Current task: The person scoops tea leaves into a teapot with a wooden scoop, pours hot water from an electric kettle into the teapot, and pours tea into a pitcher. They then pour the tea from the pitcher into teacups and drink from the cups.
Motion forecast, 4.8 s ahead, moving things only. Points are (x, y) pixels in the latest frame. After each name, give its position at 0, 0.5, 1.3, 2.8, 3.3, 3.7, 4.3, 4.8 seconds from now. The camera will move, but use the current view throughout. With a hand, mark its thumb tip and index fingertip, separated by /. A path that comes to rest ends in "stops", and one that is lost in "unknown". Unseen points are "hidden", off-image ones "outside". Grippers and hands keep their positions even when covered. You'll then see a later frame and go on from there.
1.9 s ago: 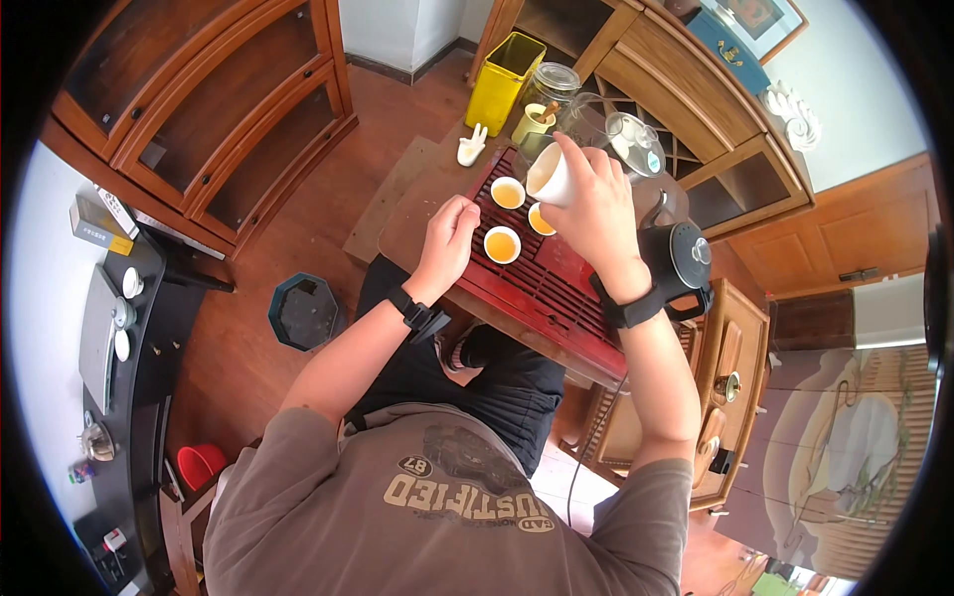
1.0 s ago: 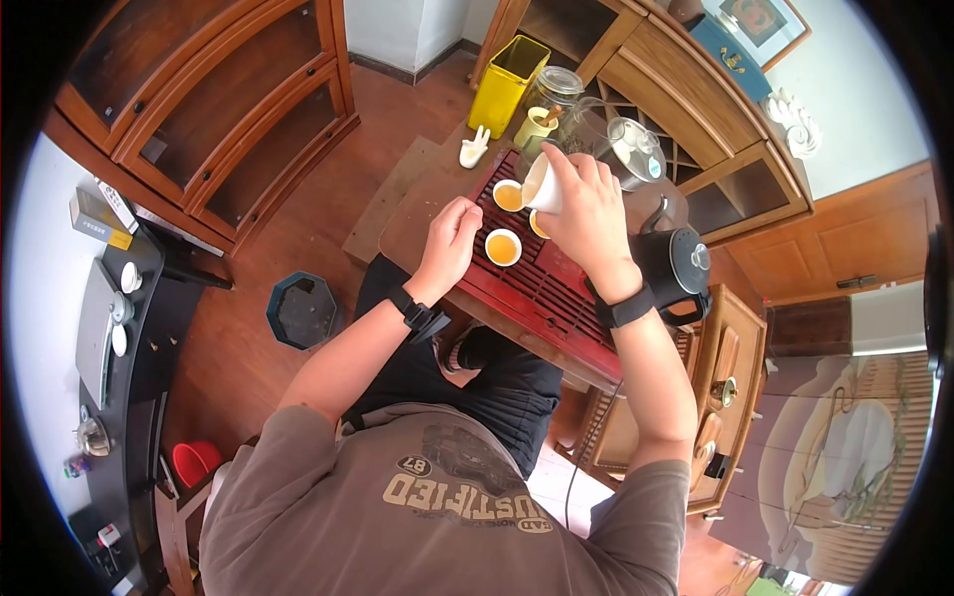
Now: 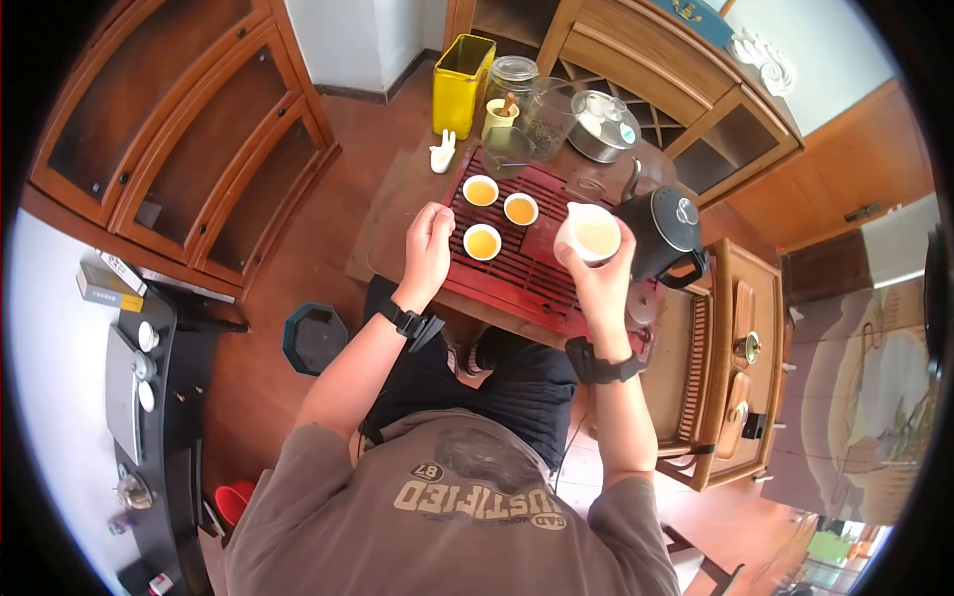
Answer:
right hand: (561, 245)/(610, 219) (550, 254)/(605, 229) (598, 309)/(599, 334) (590, 309)/(592, 330) stops

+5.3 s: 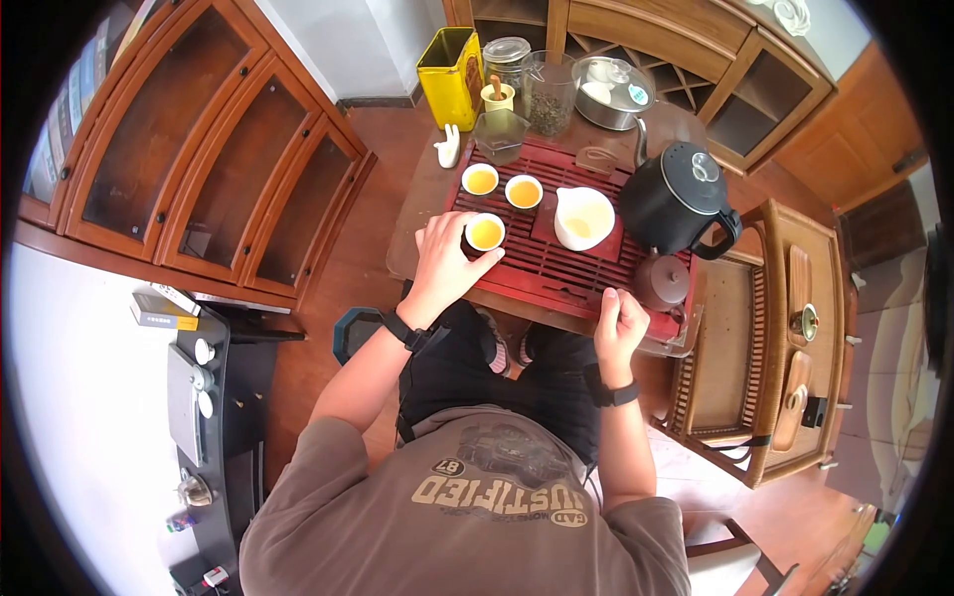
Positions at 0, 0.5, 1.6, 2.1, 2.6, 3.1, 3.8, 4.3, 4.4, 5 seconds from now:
small white teacup: (484, 232) (488, 233) (528, 486) (513, 391) (492, 240) (490, 228) stops
left hand: (497, 255)/(478, 220) (491, 261)/(485, 210) (463, 492)/(528, 392) (460, 445)/(541, 337) (487, 287)/(500, 213) (497, 254)/(489, 212) (507, 246)/(493, 206) stops

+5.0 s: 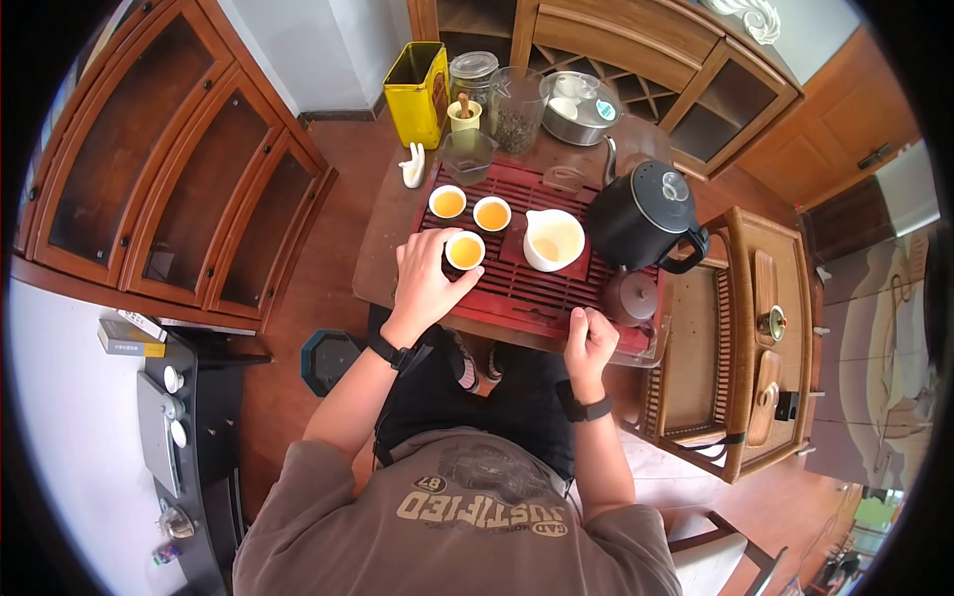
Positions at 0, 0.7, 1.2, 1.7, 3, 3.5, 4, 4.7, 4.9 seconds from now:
small white teacup: (465, 250) (465, 252) (463, 252) (421, 236) (454, 122) (464, 111) (455, 147) (474, 262) (475, 262)
left hand: (475, 271)/(460, 234) (476, 271)/(461, 236) (474, 274)/(459, 236) (439, 256)/(425, 222) (453, 143)/(462, 104) (453, 131)/(490, 101) (473, 175)/(460, 133) (487, 287)/(476, 238) (491, 287)/(474, 238)

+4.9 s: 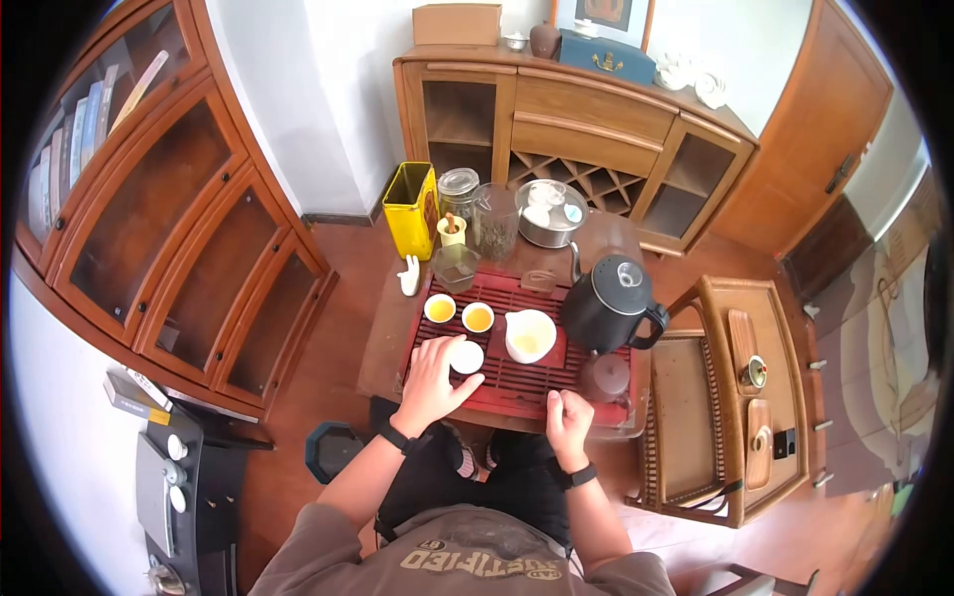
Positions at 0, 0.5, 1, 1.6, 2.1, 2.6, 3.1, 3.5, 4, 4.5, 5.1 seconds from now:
small white teacup: (440, 308) (440, 308) (440, 308) (440, 308) (440, 308) (440, 308) (440, 309) (433, 308) (437, 318) (472, 444) (478, 530)

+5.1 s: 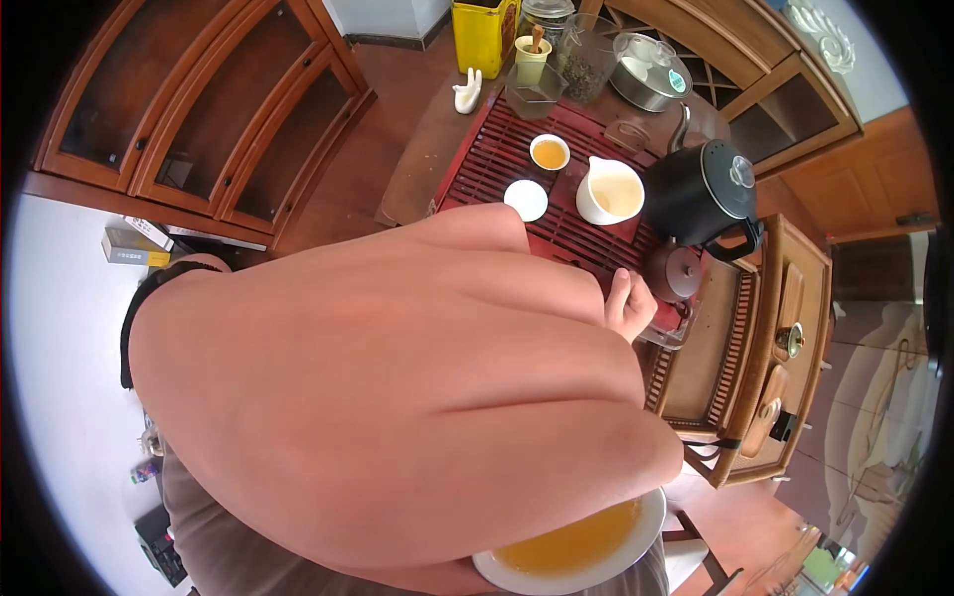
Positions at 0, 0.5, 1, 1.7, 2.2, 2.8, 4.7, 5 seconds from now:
small white teacup: (569, 533) (564, 333) (495, 104) (512, 47) (533, 56) (565, 39) (489, 153) hidden
left hand: (535, 532)/(630, 458) (503, 412)/(624, 286) (495, 144)/(509, 91) (519, 71)/(519, 41) (531, 81)/(538, 48) (536, 47)/(582, 24) (487, 178)/(488, 127) (531, 169)/(528, 124)

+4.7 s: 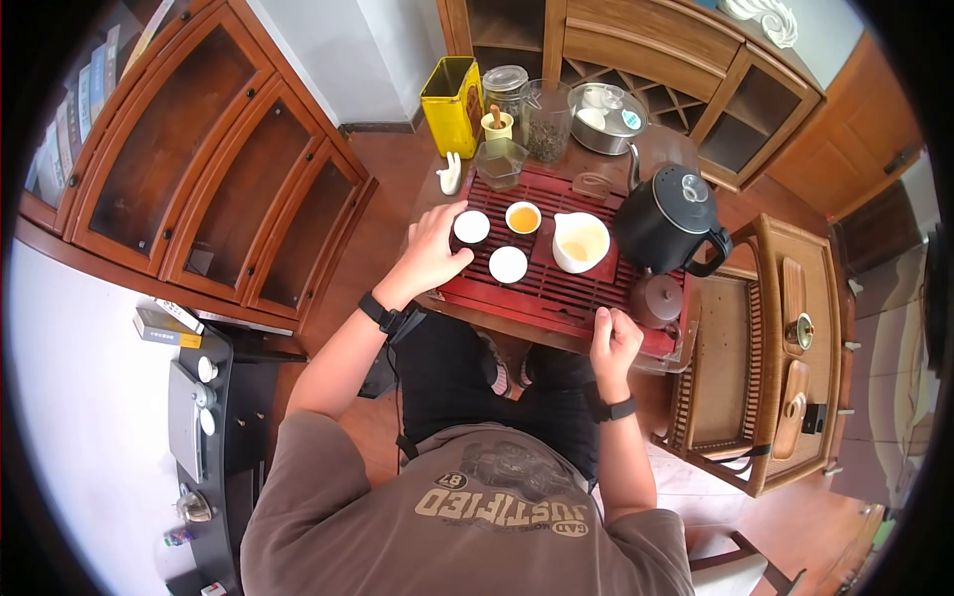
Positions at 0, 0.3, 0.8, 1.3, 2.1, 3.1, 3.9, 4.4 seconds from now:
small white teacup: (523, 219) (523, 219) (524, 218) (522, 218) (499, 252) (504, 419) (461, 127) (490, 137)
left hand: (472, 250)/(466, 206) (505, 236)/(496, 197) (524, 242)/(514, 205) (522, 241)/(516, 208) (486, 292)/(510, 233) (458, 428)/(529, 344) (465, 148)/(464, 120) (495, 158)/(483, 131)

